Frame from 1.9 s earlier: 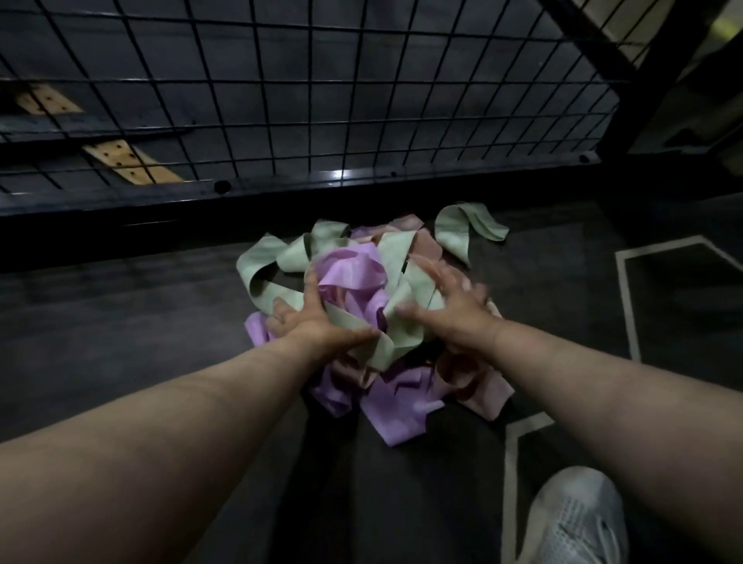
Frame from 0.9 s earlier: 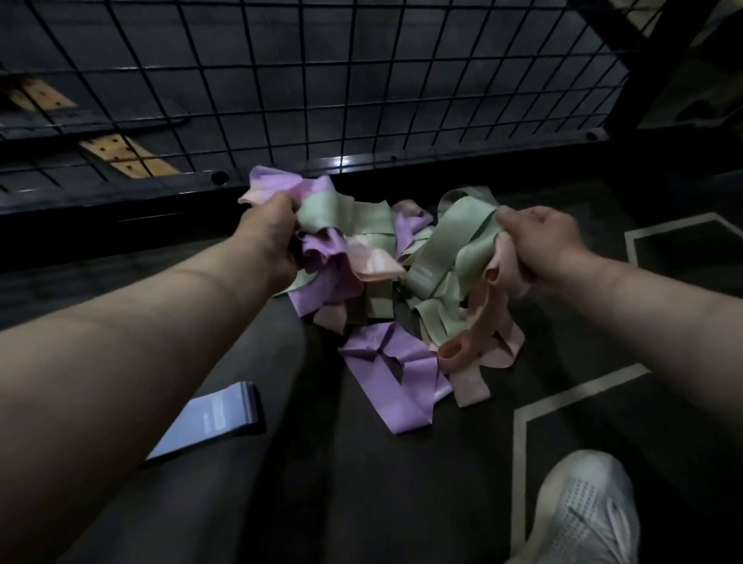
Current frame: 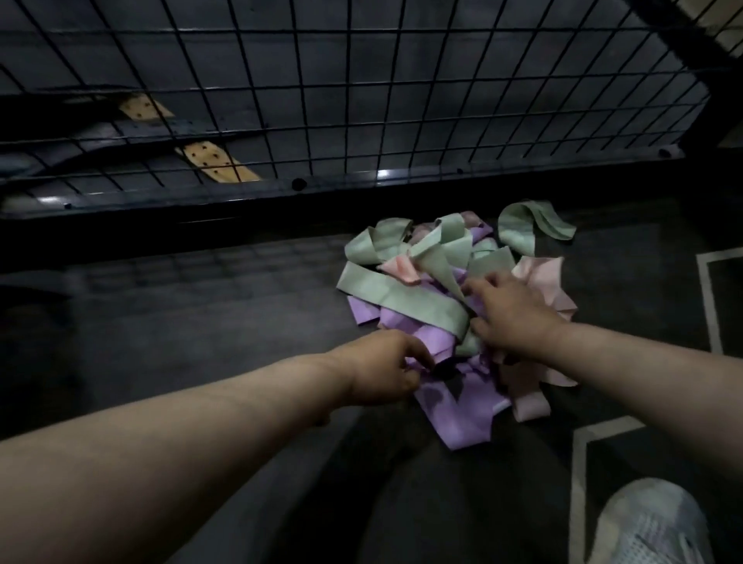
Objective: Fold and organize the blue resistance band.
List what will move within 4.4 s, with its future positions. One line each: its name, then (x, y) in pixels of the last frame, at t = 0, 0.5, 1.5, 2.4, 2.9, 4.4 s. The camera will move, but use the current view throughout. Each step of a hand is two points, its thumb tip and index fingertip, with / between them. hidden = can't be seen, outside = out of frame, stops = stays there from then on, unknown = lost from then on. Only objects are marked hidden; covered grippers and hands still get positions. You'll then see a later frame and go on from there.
stack of blue resistance bands: (261, 430) (167, 456) (80, 486) (24, 509) (36, 484) (118, 448)
pile of pastel resistance bands: (459, 308) (417, 326) stops
left hand: (411, 373)/(431, 364) (225, 453)/(227, 368) (90, 461)/(90, 458) (80, 456)/(82, 452) (66, 450)/(70, 446) (229, 391)/(212, 378)
right hand: (470, 320)/(464, 284) (294, 429)/(285, 352) (283, 407)/(322, 398) (280, 402)/(291, 404) (272, 384)/(305, 374) (267, 408)/(258, 394)

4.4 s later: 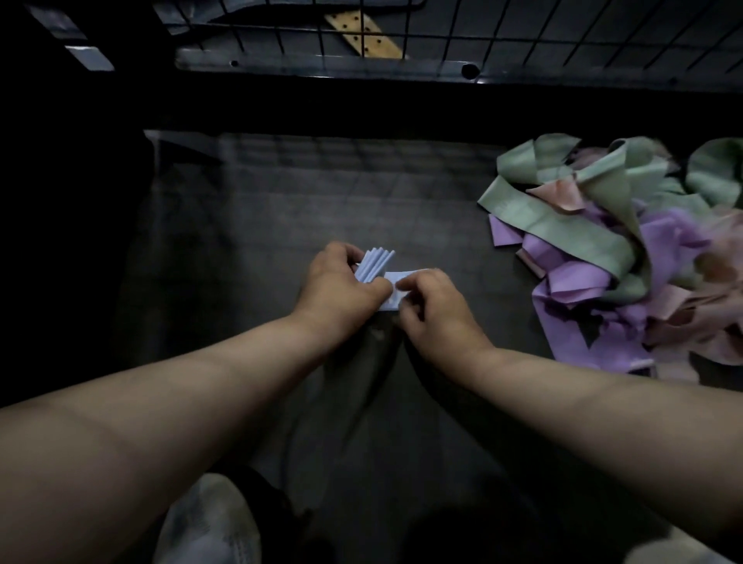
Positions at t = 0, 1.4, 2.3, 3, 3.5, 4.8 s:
stack of blue resistance bands: (385, 283) (402, 286) (389, 305) (384, 314) (388, 309) (387, 307)
left hand: (382, 278)/(365, 262) (372, 305)/(373, 261) (348, 337)/(351, 303) (344, 349)/(327, 332) (351, 351)/(343, 328) (340, 348)/(334, 324)
right hand: (408, 304)/(400, 289) (394, 287)/(440, 273) (409, 335)/(415, 276) (413, 341)/(416, 284) (407, 355)/(446, 308) (426, 349)/(433, 328)

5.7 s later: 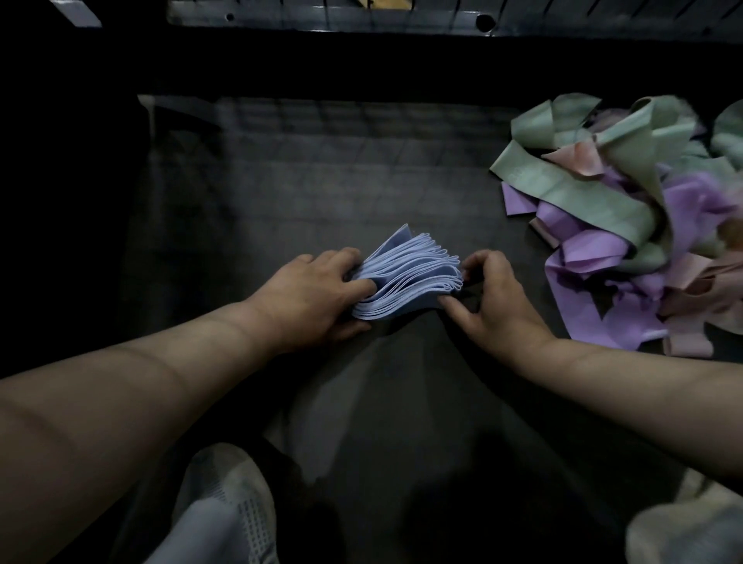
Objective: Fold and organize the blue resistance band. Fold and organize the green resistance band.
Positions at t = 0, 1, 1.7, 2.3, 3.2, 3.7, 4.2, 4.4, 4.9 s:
stack of blue resistance bands: (406, 277) (398, 283) (395, 274) (249, 165) (278, 156) (294, 149) stops
green resistance band: (574, 192) (574, 192) (574, 192) (574, 192) (574, 192) (574, 192) (574, 192) (574, 192) (539, 205)
left hand: (366, 322)/(361, 289) (366, 315)/(372, 282) (372, 301)/(359, 256) (227, 165)/(221, 165) (253, 152)/(232, 150) (271, 147)/(249, 147) (304, 146)/(253, 115) (353, 148)/(306, 102) (500, 221)/(488, 189)
right hand: (439, 303)/(460, 268) (428, 300)/(415, 259) (421, 297)/(425, 252) (263, 169)/(276, 167) (295, 157)/(330, 145) (317, 149)/(362, 132) (368, 170)/(401, 156) (476, 202)/(487, 181) (530, 208)/(541, 183)

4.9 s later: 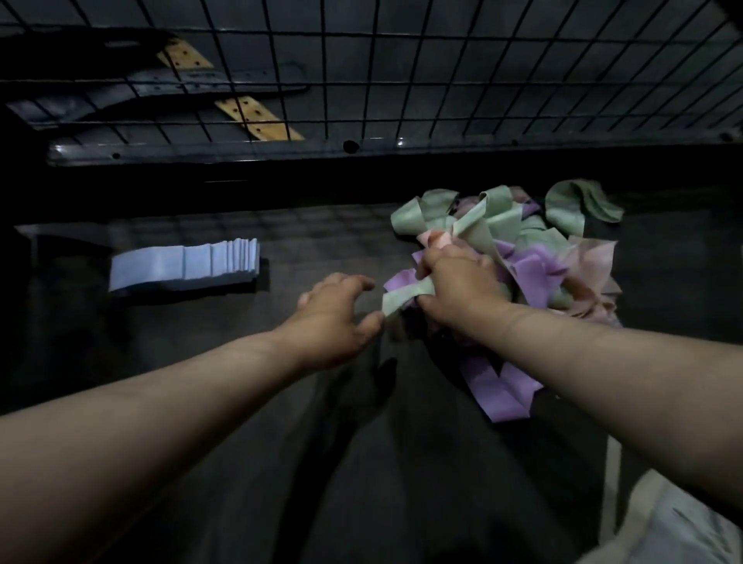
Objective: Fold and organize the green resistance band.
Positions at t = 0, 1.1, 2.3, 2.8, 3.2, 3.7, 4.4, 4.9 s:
green resistance band: (412, 294) (232, 332) (282, 431) stops
green resistance band: hidden hidden hidden hidden (456, 247) (539, 242) (559, 222) (482, 247)
left hand: (384, 312)/(373, 282) (128, 332)/(134, 324) (190, 426)/(160, 394) (271, 368)/(265, 332) (342, 313)/(353, 293) (375, 298)/(390, 280) (620, 218)/(528, 142) (500, 222)/(494, 233)
right hand: (410, 294)/(417, 271) (365, 337)/(354, 315) (454, 242)/(463, 223) (458, 251)/(462, 244) (449, 249)/(463, 225) (623, 157)/(611, 127) (670, 129)/(641, 51) (488, 300)/(474, 282)

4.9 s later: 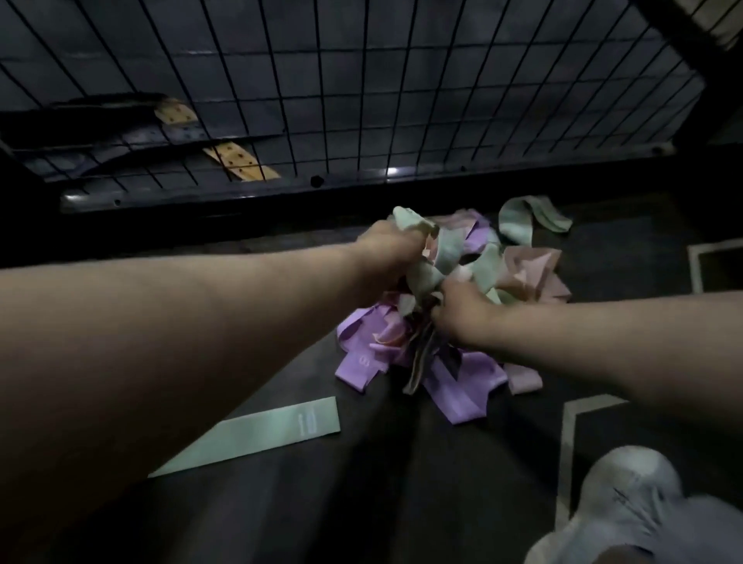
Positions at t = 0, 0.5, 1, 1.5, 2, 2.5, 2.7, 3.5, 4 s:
green resistance band: (420, 262) (413, 287) (413, 301) (418, 281) (394, 269) (398, 232) (434, 172) (424, 196) (390, 219)
green resistance band: hidden (454, 327) (454, 327) (454, 327) (425, 316) (456, 338) (472, 316) (499, 326) (565, 285)
purple resistance band: hidden hidden hidden hidden hidden (430, 295) (430, 295) (437, 273) (516, 248)
left hand: (427, 241)/(426, 250) (394, 306)/(395, 270) (383, 289)/(385, 282) (407, 302)/(400, 302) (387, 233)/(403, 237) (381, 174)/(406, 177) (418, 134)/(439, 140) (409, 174)/(411, 182) (339, 198)/(348, 201)
right hand: (431, 306)/(421, 292) (442, 309)/(449, 288) (460, 287)/(455, 278) (445, 296)/(433, 282) (402, 318)/(423, 311) (466, 327)/(471, 342) (477, 305)/(483, 313) (449, 289)/(448, 291) (547, 245)/(532, 241)

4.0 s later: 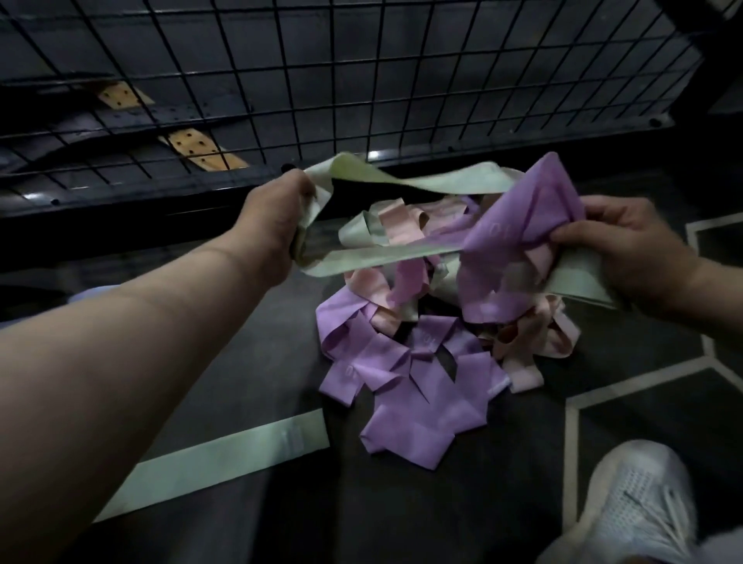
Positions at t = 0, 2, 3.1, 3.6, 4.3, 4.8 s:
green resistance band: (371, 209) (304, 225) (338, 259) (337, 290) (340, 307) (329, 336)
green resistance band: (578, 281) (567, 305) (473, 328) (500, 257) (468, 331) (400, 283)
purple resistance band: (517, 238) (548, 251) hidden hidden hidden hidden
pink resistance band: (371, 297) (371, 297) (429, 270) (463, 190) (443, 281) (422, 294)
left hand: (311, 188)/(321, 190) (280, 169)/(293, 174) (303, 204)/(311, 211) (300, 231)/(308, 243) (329, 274)/(328, 266) (333, 292)/(342, 291)
right hand: (552, 233)/(537, 230) (561, 232)/(557, 238) (450, 258)/(450, 275) (503, 156)/(488, 180) (455, 305)/(448, 286) (391, 262)/(367, 248)

